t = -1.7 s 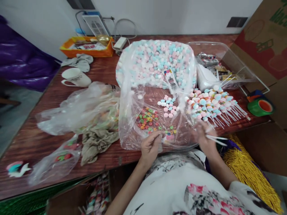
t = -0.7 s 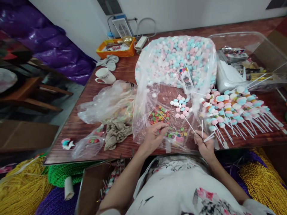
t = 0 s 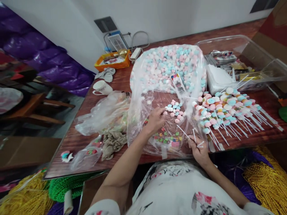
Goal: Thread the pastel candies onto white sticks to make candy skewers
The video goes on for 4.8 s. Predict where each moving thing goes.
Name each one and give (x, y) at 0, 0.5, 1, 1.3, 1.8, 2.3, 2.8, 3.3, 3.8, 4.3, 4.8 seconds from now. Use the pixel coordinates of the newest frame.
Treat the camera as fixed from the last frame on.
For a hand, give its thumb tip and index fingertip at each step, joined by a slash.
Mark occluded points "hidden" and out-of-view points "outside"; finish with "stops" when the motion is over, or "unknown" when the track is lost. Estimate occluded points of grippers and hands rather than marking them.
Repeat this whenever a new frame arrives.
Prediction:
bunch of white sticks: (197, 142) (196, 143) (194, 143) (194, 143) (200, 143) (188, 164) (181, 162) (181, 160) (186, 160) (195, 145) (202, 146)
white skewer stick: (183, 132) (184, 133) (183, 134) (183, 134) (186, 132) (176, 145) (176, 145) (176, 147) (176, 142) (184, 136) (188, 134)
pink round candy: hidden hidden hidden hidden (174, 109) (162, 137) (161, 135) (162, 134) (178, 143) (185, 136) (189, 135)
left hand: (166, 114)/(168, 112) (171, 99)/(173, 100) (172, 103)/(174, 105) (172, 103)/(174, 103) (175, 110)/(177, 104) (163, 142)/(158, 133) (161, 141)/(160, 137) (161, 142)/(164, 141) (173, 151)/(180, 150) (160, 144)/(164, 142) (167, 142)/(170, 139)
right hand: (189, 140)/(187, 143) (190, 141)/(186, 141) (189, 141)/(185, 141) (189, 141)/(185, 142) (192, 140)/(188, 142) (187, 154)/(180, 149) (185, 157)/(178, 150) (181, 153)/(175, 150) (182, 152)/(175, 147) (187, 144)/(185, 148) (190, 143)/(187, 144)

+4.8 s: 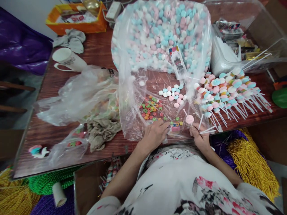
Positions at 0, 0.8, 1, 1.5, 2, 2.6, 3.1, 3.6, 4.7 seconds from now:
bunch of white sticks: (204, 130) (206, 128) (209, 129) (191, 142) (184, 140) (184, 139) (186, 142) stops
white skewer stick: (189, 118) (191, 117) (194, 117) (180, 126) (179, 127) (179, 126) (180, 127) (179, 127) (183, 128)
pink round candy: (190, 119) (191, 118) (194, 118) (180, 126) (179, 126) (179, 126) (179, 126) (179, 127) (183, 127)
yellow candy ring: hidden hidden hidden (161, 119) (166, 123) (167, 124) (169, 123) (169, 121) (178, 125)
left hand: (167, 128)/(169, 125) (179, 126)/(182, 125) (180, 126)/(183, 125) (162, 123)/(162, 119) (167, 125)/(168, 122) (167, 128)/(165, 127) (169, 126)/(166, 120) (167, 122)/(170, 119) (176, 125)/(181, 124)
right hand: (191, 127)/(188, 129) (192, 127)/(190, 129) (194, 128)/(191, 129) (187, 134)/(182, 131) stops

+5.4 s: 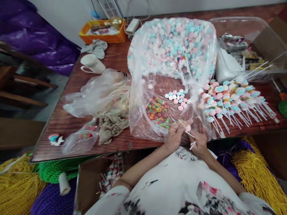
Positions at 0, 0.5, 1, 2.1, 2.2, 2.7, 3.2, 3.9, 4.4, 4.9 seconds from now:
bunch of white sticks: (193, 144) (206, 139) (205, 138) (188, 140) (187, 140) (193, 141) (191, 141) (199, 137) stops
white skewer stick: (187, 128) (193, 123) (192, 124) (183, 126) (183, 126) (187, 126) (187, 125) (189, 123) stops
pink round candy: (188, 128) (194, 125) (194, 125) (184, 126) (184, 126) (187, 126) (187, 125) (191, 124) stops
yellow candy ring: (186, 125) (193, 125) (193, 125) (182, 125) (182, 126) (185, 124) (185, 124) (189, 123) stops
green candy ring: hidden hidden hidden (173, 118) (173, 119) (179, 117) (180, 119) (188, 122) stops
left hand: (184, 125)/(190, 123) (182, 124)/(185, 118) (182, 121)/(183, 123) (172, 118)/(172, 116) (173, 120)/(173, 117) (178, 120)/(180, 117) (179, 120)/(181, 117) (175, 121)/(179, 117) (183, 107)/(186, 108) (178, 106)/(181, 106)
right hand: (190, 136)/(186, 131) (194, 131)/(190, 131) (194, 132)/(191, 134) (189, 136)/(184, 133) (189, 135)/(184, 133) (190, 135)/(186, 130) (190, 135)/(185, 131) (193, 133)/(188, 132) (193, 133)/(188, 132) (193, 133)/(190, 136)

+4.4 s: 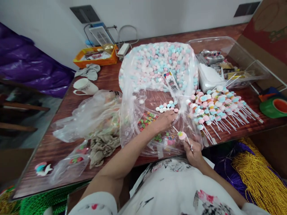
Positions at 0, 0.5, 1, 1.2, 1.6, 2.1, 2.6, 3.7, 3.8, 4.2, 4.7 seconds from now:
bunch of white sticks: (191, 148) (192, 147) (200, 138) (189, 138) (191, 146) (186, 130) (181, 135) (178, 154) (178, 155) (178, 151) (180, 147)
white skewer stick: (181, 135) (181, 135) (185, 129) (176, 128) (178, 132) (173, 124) (169, 128) (169, 137) (169, 138) (169, 138) (169, 135)
pink round candy: (182, 136) (182, 135) (186, 131) (177, 129) (178, 132) (174, 125) (170, 129) (169, 137) (169, 138) (169, 138) (168, 135)
pink round candy: (170, 118) (169, 116) (168, 123) (169, 128) (167, 128) (162, 130) (154, 127) stops
yellow candy ring: (181, 134) (181, 135) (186, 129) (176, 128) (177, 132) (174, 124) (169, 128) hidden hidden hidden hidden
green candy ring: (180, 134) (180, 134) (185, 128) (175, 127) (176, 131) (173, 123) (168, 127) (167, 135) (166, 136) (165, 136) (164, 133)
left hand: (175, 119)/(177, 120) (169, 119)/(171, 118) (170, 128)/(167, 120) (173, 135)/(168, 127) (169, 134)/(166, 127) (160, 130)/(162, 127) (156, 129)/(156, 124) (154, 133)/(151, 126) (154, 134)/(153, 129) (153, 137)/(156, 133) (155, 133)/(153, 126)
right hand: (186, 143)/(180, 143) (185, 143)/(182, 147) (180, 138)/(178, 137) (174, 134)/(172, 131) (172, 134)/(172, 134) (168, 133)/(167, 131) (170, 135)/(166, 133) (177, 147)/(170, 141) (176, 147)/(169, 142) (179, 148)/(168, 141) (174, 145)/(166, 140)

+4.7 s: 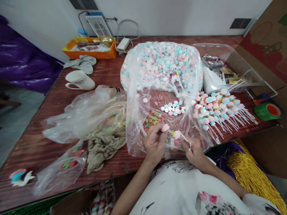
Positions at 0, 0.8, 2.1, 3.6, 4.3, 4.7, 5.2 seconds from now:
bunch of white sticks: (191, 146) (192, 145) hidden (201, 144) (201, 144) (200, 144) (199, 146)
white skewer stick: (178, 135) (178, 138) hidden (190, 134) stops
pink round candy: (177, 135) (178, 137) hidden (191, 134) (190, 134) stops
pink round candy: (165, 128) (173, 132) hidden (186, 130) (186, 130) (185, 130) (184, 132)
left hand: (166, 133)/(164, 125) (172, 136)/(175, 128) (146, 129)/(147, 124) (155, 137)/(155, 135) (157, 133)/(158, 134) (152, 135)/(153, 134) (152, 132)/(156, 127)
right hand: (184, 145)/(175, 140) (182, 144)/(176, 148) unknown

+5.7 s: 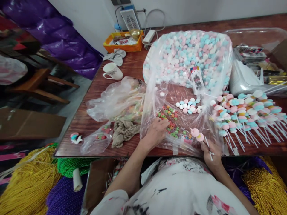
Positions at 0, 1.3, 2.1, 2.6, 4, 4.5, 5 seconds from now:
bunch of white sticks: (210, 152) (208, 155) (208, 155) (205, 149) (236, 144) (232, 149) (209, 138)
white skewer stick: (200, 137) (198, 138) (198, 137) (198, 134) (218, 132) (214, 135) (194, 130)
pink round candy: (200, 137) (199, 138) (198, 137) (198, 134) (218, 132) (214, 134) (194, 129)
pink round candy: (195, 133) (192, 134) (192, 133) (191, 129) (216, 125) (211, 127) (191, 123)
red-orange candy ring: hidden hidden (165, 109) (184, 125) hidden hidden hidden
left hand: (164, 128)/(171, 126) (159, 111)/(162, 110) (166, 110)/(167, 110) (182, 124)/(178, 126) (185, 111)/(186, 112) (189, 128)/(191, 122) (109, 105)/(114, 105)
right hand: (202, 144)/(199, 141) (201, 145)/(197, 142) (201, 145)/(198, 141) (203, 143)/(198, 139) (219, 139)/(215, 140) (211, 143)/(210, 141) (192, 138)/(194, 135)

